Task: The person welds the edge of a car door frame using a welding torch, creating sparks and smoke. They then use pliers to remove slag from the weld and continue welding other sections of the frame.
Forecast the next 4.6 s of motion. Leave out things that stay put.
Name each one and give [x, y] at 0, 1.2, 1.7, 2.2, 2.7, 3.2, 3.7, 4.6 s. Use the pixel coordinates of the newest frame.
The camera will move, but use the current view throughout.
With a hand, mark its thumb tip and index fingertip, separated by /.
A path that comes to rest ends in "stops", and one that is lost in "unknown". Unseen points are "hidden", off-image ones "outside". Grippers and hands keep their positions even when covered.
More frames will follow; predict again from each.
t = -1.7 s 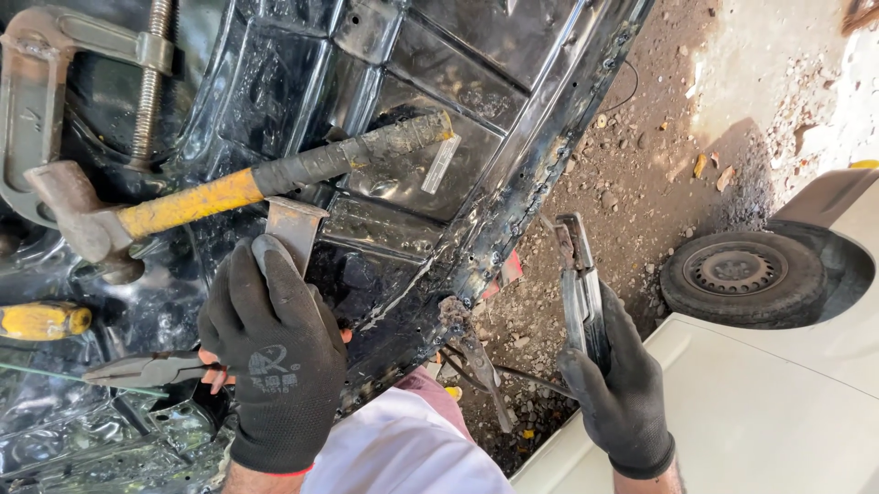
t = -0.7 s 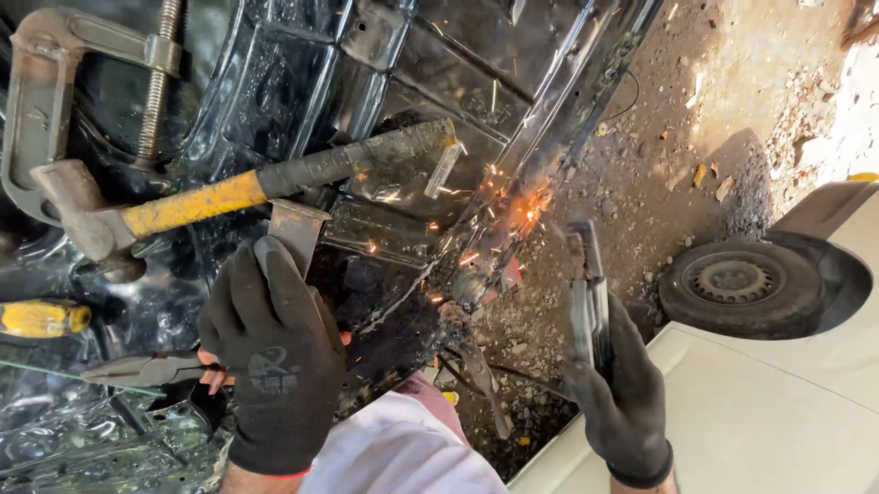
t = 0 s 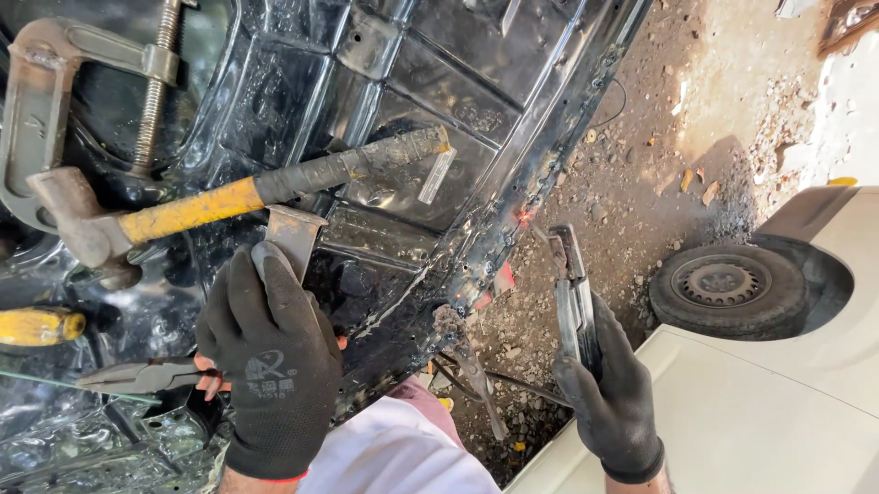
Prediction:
right hand: [568, 360]/[585, 297] [592, 353]/[573, 303] [568, 365]/[596, 298] [558, 359]/[578, 295] [554, 357]/[575, 293] [554, 356]/[575, 291] [551, 364]/[570, 298] [552, 355]/[572, 289]

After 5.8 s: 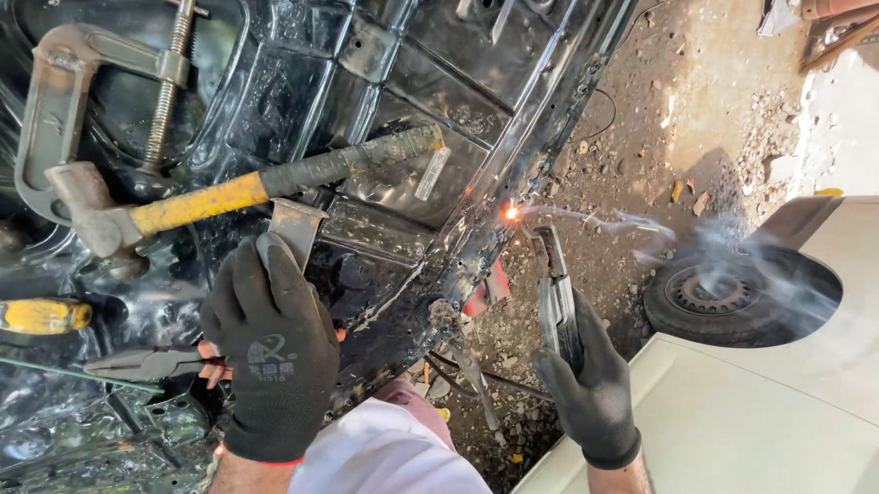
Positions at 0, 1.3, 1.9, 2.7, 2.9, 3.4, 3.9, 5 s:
welding electrode holder: [556, 298] [554, 298] [575, 302] [608, 279] [603, 277] [585, 272] [605, 245] [613, 193]
left hand: [305, 285]/[262, 238] [301, 283]/[266, 235] [309, 289]/[270, 240] [316, 290]/[277, 250] [315, 289]/[273, 243] [309, 296]/[264, 244] [302, 296]/[261, 246] [303, 293]/[257, 240]
right hand: [544, 354]/[567, 292] [545, 350]/[568, 288] [559, 356]/[582, 297] [600, 333]/[618, 277] [597, 332]/[615, 275] [581, 327]/[601, 266] [596, 300]/[618, 242] [603, 241]/[625, 189]

